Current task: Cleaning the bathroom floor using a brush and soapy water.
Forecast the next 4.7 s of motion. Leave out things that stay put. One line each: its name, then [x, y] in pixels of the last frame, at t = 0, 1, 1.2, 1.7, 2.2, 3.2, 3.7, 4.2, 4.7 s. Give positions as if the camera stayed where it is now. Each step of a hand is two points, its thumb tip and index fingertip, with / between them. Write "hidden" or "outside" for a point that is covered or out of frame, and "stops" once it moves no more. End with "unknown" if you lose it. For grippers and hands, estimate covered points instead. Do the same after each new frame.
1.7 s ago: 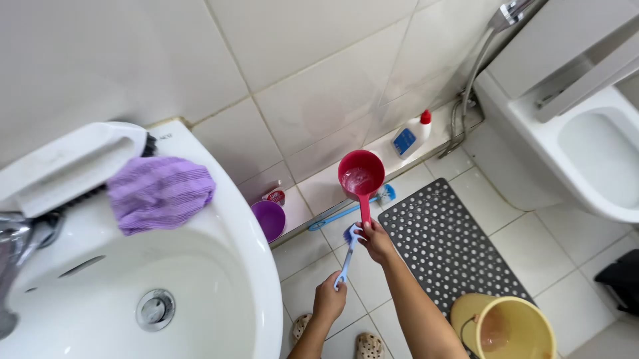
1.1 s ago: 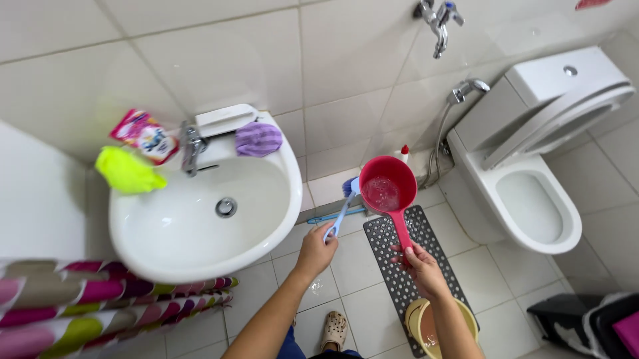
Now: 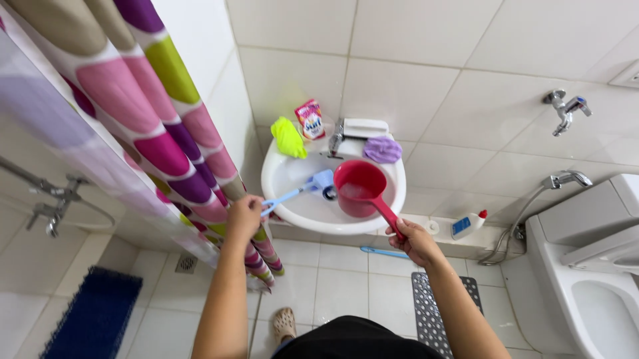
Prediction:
red plastic water dipper: [362, 190] [334, 198] [341, 199] stops
pale blue long-handled scrub brush: [295, 193] [280, 167] stops
pink Surf detergent sachet: [310, 120] [310, 120] [310, 120] [310, 120] [310, 120] [310, 120] [310, 120] [310, 120] [325, 128]
chrome sink faucet lever: [337, 131] [337, 131] [337, 131] [346, 140] [352, 138] stops
left hand: [262, 201]/[263, 201] [339, 208]/[335, 198] [344, 217]/[341, 218] [349, 213]/[349, 213] [327, 184]/[328, 182] [338, 186]/[340, 185] [342, 180]/[346, 186] [332, 170]/[334, 168] [322, 140]/[322, 136]
right hand: [399, 219]/[390, 227] [384, 193]/[381, 189] [362, 162]/[354, 154] [361, 154]/[351, 146] [338, 191]/[336, 189] [336, 191]/[332, 191] [340, 181]/[327, 185] [344, 195]/[342, 194] [338, 195]/[335, 192]

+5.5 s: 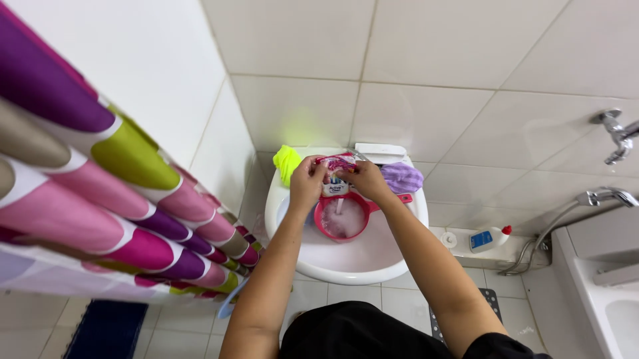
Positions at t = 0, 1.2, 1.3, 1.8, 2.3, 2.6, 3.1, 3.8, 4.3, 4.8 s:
red plastic water dipper: [343, 215] [343, 215] [343, 215] [343, 215] [343, 215] [343, 215] [350, 211] [370, 220] [461, 226] [574, 357]
pale blue long-handled scrub brush: [240, 289] [240, 289] [240, 289] [240, 289] [240, 289] [240, 289] [301, 249] [351, 278] [504, 326] outside
pink Surf detergent sachet: [336, 173] [326, 207] [326, 209] [309, 198] [340, 149] stops
chrome sink faucet lever: [358, 156] [358, 156] [358, 156] [358, 156] [345, 168] [361, 150] stops
left hand: [328, 164]/[328, 166] [317, 217]/[311, 207] [316, 217]/[313, 206] [300, 204]/[298, 203] [323, 177]/[331, 176] [334, 202]/[331, 205] [309, 226]/[307, 228] [312, 238]/[314, 238] [372, 234]/[370, 224] [510, 312]/[517, 289]
right hand: [338, 174]/[341, 170] [352, 205]/[347, 199] [351, 206]/[346, 200] [363, 191]/[361, 182] [350, 179]/[347, 169] [350, 196]/[350, 189] [374, 208]/[374, 197] [401, 247]/[403, 244] [470, 277]/[472, 284] outside

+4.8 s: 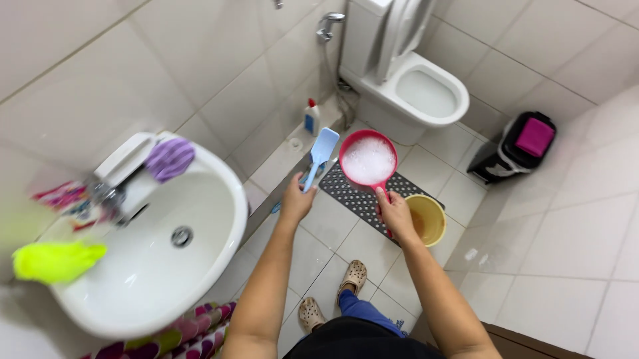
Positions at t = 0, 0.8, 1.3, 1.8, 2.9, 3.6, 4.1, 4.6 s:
red plastic water dipper: [368, 162] [432, 142] [427, 126] [432, 133] [433, 138] [429, 142] [425, 142] [423, 143]
pale blue long-handled scrub brush: [306, 187] [436, 136] [428, 116] [434, 108] [434, 110] [430, 112] [426, 112] [425, 118]
left hand: [314, 186]/[301, 169] [428, 152]/[423, 155] [414, 139]/[416, 139] [419, 134]/[418, 132] [420, 138]/[419, 134] [414, 141]/[414, 139] [411, 142]/[412, 139] [410, 145]/[407, 144]
right hand: [375, 189]/[376, 202] [435, 163]/[421, 167] [425, 143]/[416, 150] [423, 139]/[423, 129] [420, 145]/[419, 141] [411, 158]/[415, 157] [421, 144]/[419, 146] [452, 132]/[449, 129]

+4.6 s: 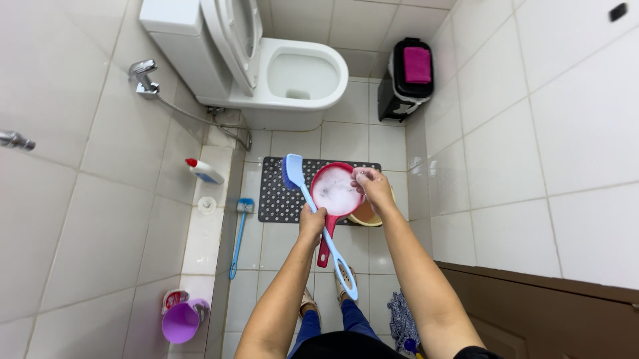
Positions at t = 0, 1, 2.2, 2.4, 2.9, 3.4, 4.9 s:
red plastic water dipper: [336, 192] [369, 159] [357, 116] [355, 106] [354, 80] [359, 73] [364, 81]
pale blue long-handled scrub brush: [318, 221] [345, 177] [314, 122] [314, 113] [317, 103] [317, 113] [325, 87]
left hand: [325, 210]/[322, 207] [355, 173]/[353, 176] [306, 139]/[303, 129] [304, 129]/[305, 120] [313, 119]/[307, 117] [309, 124]/[307, 119] [319, 97]/[316, 92]
right hand: [357, 175]/[353, 171] [363, 177]/[351, 179] [353, 134]/[353, 141] [351, 124]/[349, 133] [350, 99]/[350, 101] [355, 88]/[355, 93] [359, 92]/[359, 97]

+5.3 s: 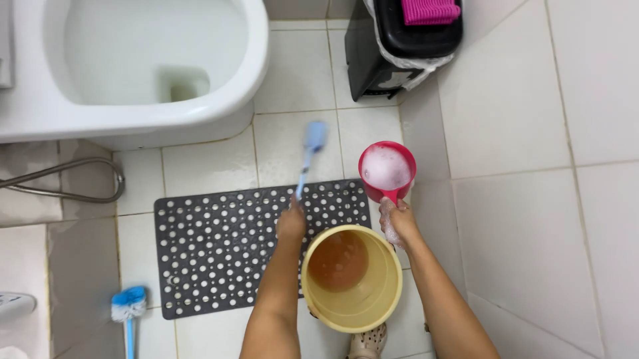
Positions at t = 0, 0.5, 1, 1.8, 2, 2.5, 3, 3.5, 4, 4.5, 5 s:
red plastic water dipper: [387, 172] [333, 173] [292, 179] [271, 181] [284, 205] [329, 271] [339, 290] [324, 259] [318, 264] [317, 293] [298, 319]
pale blue long-handled scrub brush: [304, 177] [238, 214] [232, 206] [224, 227] [244, 247] [274, 291] [293, 294] [295, 265] [276, 287] [273, 311] [256, 333]
left hand: [302, 207]/[296, 195] [249, 243]/[238, 233] [243, 233]/[229, 221] [242, 257]/[228, 248] [258, 276]/[245, 266] [282, 322]/[271, 309] [289, 326]/[283, 307] [294, 294]/[288, 278] [284, 317]/[273, 303] [281, 346]/[270, 334] outside/[251, 356]
right hand: [385, 198]/[386, 203] [338, 198]/[340, 206] [301, 204]/[303, 210] [280, 213]/[285, 218] [294, 237]/[297, 244] [334, 305]/[336, 310] [339, 320]/[340, 321] [321, 286]/[326, 287] [318, 291]/[322, 291] [322, 326]/[326, 327] [306, 351]/[309, 352]

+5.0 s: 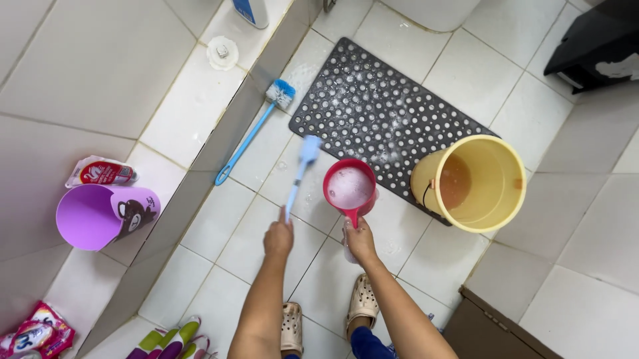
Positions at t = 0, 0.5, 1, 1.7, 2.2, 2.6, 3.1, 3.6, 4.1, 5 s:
red plastic water dipper: [350, 188] [348, 217] [396, 262] [447, 329] outside outside outside [490, 350] [454, 238] [470, 162]
pale blue long-handled scrub brush: [296, 187] [293, 201] [326, 234] [362, 294] outside outside outside [407, 265] [389, 128] [450, 35]
yellow plastic bucket: [475, 183] [475, 183] [475, 183] [475, 183] [475, 183] [475, 183] [475, 183] [475, 183] [475, 183] [423, 90]
left hand: [290, 220]/[282, 205] [292, 234]/[281, 217] [327, 268]/[314, 250] [359, 332]/[346, 321] outside outside outside [373, 355]/[353, 349] [364, 197]/[342, 192] [402, 71]/[395, 54]
right hand: [346, 218]/[346, 222] [344, 250]/[341, 253] [383, 281]/[379, 288] outside outside outside outside outside [406, 245]/[407, 243] [438, 145]/[436, 149]

